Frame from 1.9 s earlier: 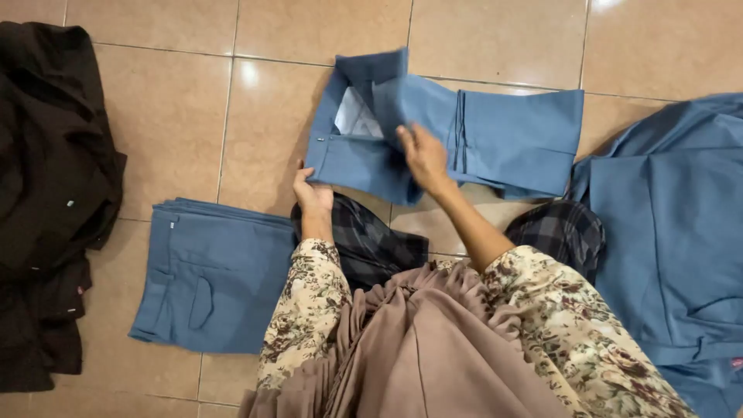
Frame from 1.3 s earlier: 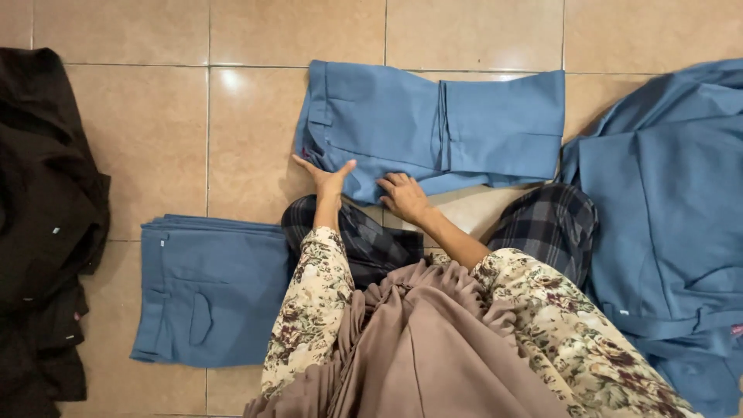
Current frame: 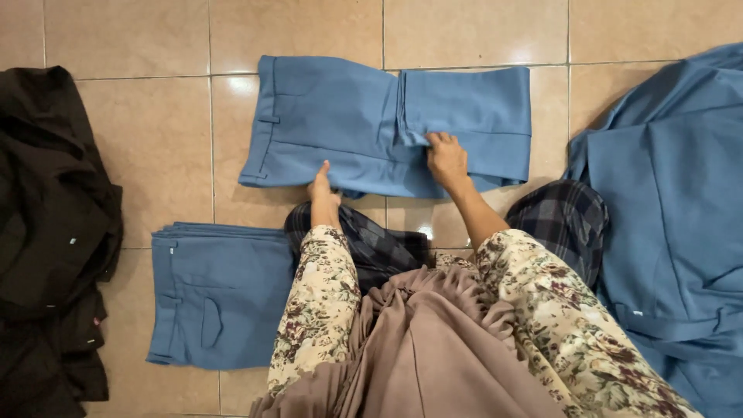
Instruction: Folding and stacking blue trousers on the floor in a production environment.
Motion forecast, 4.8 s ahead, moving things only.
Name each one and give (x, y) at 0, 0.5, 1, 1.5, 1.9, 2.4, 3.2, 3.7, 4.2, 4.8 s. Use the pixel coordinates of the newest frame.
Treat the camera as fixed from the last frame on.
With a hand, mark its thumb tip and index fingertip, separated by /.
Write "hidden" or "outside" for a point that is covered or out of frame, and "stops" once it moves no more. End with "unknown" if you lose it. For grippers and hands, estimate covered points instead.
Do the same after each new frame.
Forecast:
blue trousers: (389, 128) (385, 128) (356, 144) (368, 148) (367, 147) (339, 151) (342, 151) (343, 152) (335, 149) (324, 158)
left hand: (328, 156)/(319, 176) (306, 145)/(305, 162) (223, 185)/(208, 217) (407, 175)/(410, 159) (408, 197)/(418, 174) (339, 182)/(335, 174) (332, 190)/(333, 174) (345, 182)/(336, 167) (390, 174)/(382, 150) (380, 140)/(374, 114)
right hand: (432, 150)/(425, 138) (520, 132)/(525, 132) (532, 154)/(540, 162) (590, 140)/(606, 155) (592, 170)/(609, 150) (511, 190)/(511, 171) (519, 184)/(520, 173) (510, 175)/(529, 156) (465, 164)/(471, 141) (479, 129)/(485, 104)

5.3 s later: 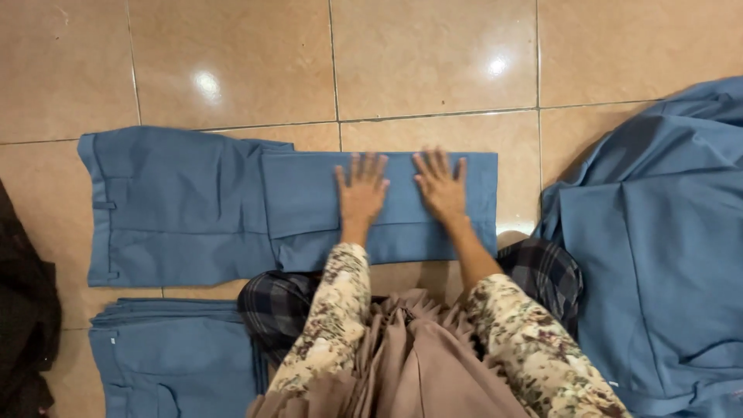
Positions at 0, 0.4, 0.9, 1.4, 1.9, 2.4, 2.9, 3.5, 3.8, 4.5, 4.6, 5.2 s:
blue trousers: (290, 209) (293, 207) (296, 200) (296, 193) (290, 193) (300, 198) (356, 199) (318, 203) (318, 202) (315, 203) stops
left hand: (387, 182)/(386, 156) (390, 194)/(383, 168) (347, 206)/(330, 185) (353, 221)/(338, 199) (346, 223)/(335, 204) (352, 222)/(345, 204) (442, 221)/(429, 200) (358, 203)/(360, 194) (353, 214)/(341, 204) (377, 235)/(337, 198) (373, 238)/(338, 199) (382, 236)/(336, 198)
right hand: (414, 177)/(412, 154) (409, 183)/(414, 158) (455, 191)/(465, 170) (462, 200)/(469, 184) (458, 197)/(478, 193) (476, 190)/(482, 180) (549, 192)/(542, 172) (367, 209)/(378, 181) (370, 222)/(368, 207) (370, 202)/(368, 186) (357, 217)/(357, 194) (387, 173)/(400, 147)

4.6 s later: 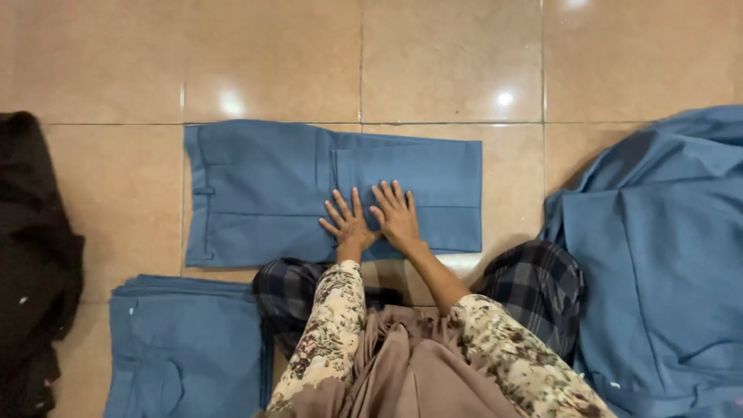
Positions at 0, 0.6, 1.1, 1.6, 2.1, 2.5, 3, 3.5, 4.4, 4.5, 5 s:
blue trousers: (333, 194) (328, 193) (324, 189) (322, 194) (328, 188) (334, 181) (411, 192) (381, 200) (379, 193) (380, 191) (401, 192)
left hand: (385, 232)/(353, 192) (395, 229)/(352, 190) (394, 229)/(351, 189) (393, 231)/(349, 191) (376, 224)/(352, 199) (365, 242)/(353, 214) (438, 262)/(426, 229) (466, 268)/(448, 260) (315, 214)/(300, 207) (315, 212)/(301, 207) (344, 226)/(330, 218)
right hand: (372, 208)/(373, 186) (404, 168)/(419, 143) (460, 159)/(479, 138) (455, 204)/(472, 179) (469, 217)/(487, 199) (485, 205)/(488, 200) (558, 191)/(559, 180) (394, 198)/(400, 182) (424, 228)/(434, 207) (437, 227)/(451, 209) (468, 210)/(481, 193)

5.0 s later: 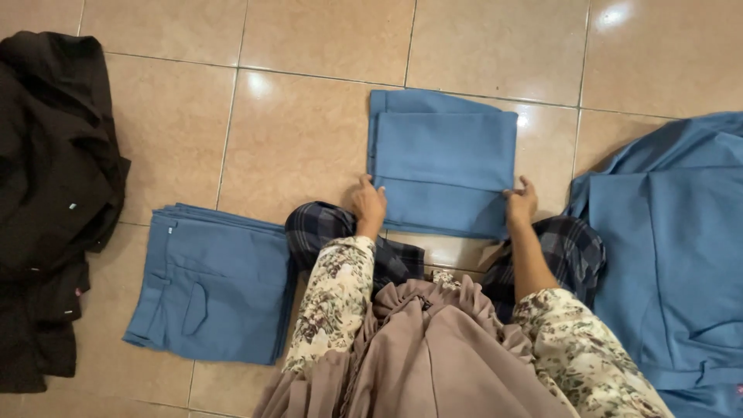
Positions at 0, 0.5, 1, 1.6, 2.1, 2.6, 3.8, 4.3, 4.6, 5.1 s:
left hand: (382, 189)/(369, 180) (390, 190)/(383, 187) (428, 216)/(394, 175) (432, 220)/(393, 174) (434, 218)/(395, 172) (432, 217)/(395, 170) (435, 214)/(395, 167) (433, 213)/(394, 167) stops
right hand: (506, 190)/(522, 176) (505, 191)/(514, 179) (463, 173)/(472, 160) (506, 166)/(523, 151) (461, 139)/(464, 116) (472, 119)/(474, 103) (460, 125)/(469, 103) (511, 122)/(523, 103) (451, 157)/(461, 133) (501, 171)/(521, 155)

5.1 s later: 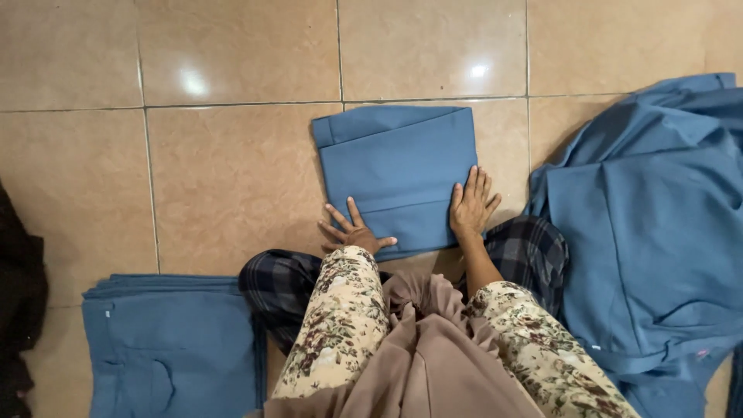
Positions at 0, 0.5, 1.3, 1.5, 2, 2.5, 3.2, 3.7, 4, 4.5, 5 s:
blue trousers: (398, 180) (398, 186) (399, 187) (395, 198) (355, 231) (387, 192) (394, 181) (397, 191) (402, 189) (406, 190) (402, 182)
left hand: (395, 239)/(346, 198) (394, 241)/(347, 201) (355, 222)/(335, 220) (364, 233)/(340, 231) (352, 264)/(329, 254) (412, 219)/(404, 200) (367, 215)/(393, 219) (348, 232)/(306, 237) (350, 232)/(323, 229) (361, 209)/(337, 212) (359, 193)/(348, 193)
right hand: (457, 185)/(474, 167) (426, 236)/(440, 207) (419, 261)/(437, 213) (430, 257)/(434, 214) (421, 253)/(403, 234) (430, 230)/(430, 227) (443, 212)/(431, 216) (444, 226)/(450, 225) (457, 218)/(462, 218) (459, 214)/(465, 215) (445, 206)/(455, 195)

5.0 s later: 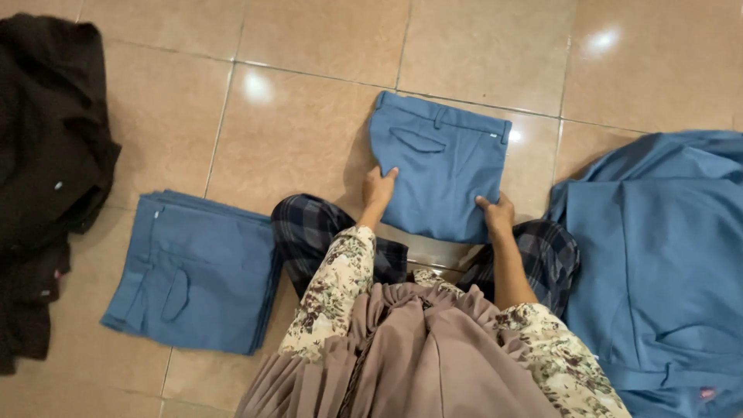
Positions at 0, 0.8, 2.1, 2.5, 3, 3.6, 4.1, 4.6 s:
blue trousers: (439, 167) (193, 162) (192, 234) (175, 249) (175, 249) (175, 249) (175, 249) hidden
left hand: (396, 169)/(386, 169) (147, 205)/(153, 209) (181, 263)/(150, 278) (193, 200)/(161, 203) (253, 158)/(227, 149) (358, 155)/(343, 138) (467, 187)/(462, 164) (557, 257)/(563, 234)
right hand: (475, 198)/(487, 191) (253, 132)/(248, 113) (232, 196)/(221, 173) (247, 167)/(243, 143) (301, 147)/(305, 123) (407, 160)/(419, 142) (510, 197)/(528, 184) (624, 300)/(651, 301)

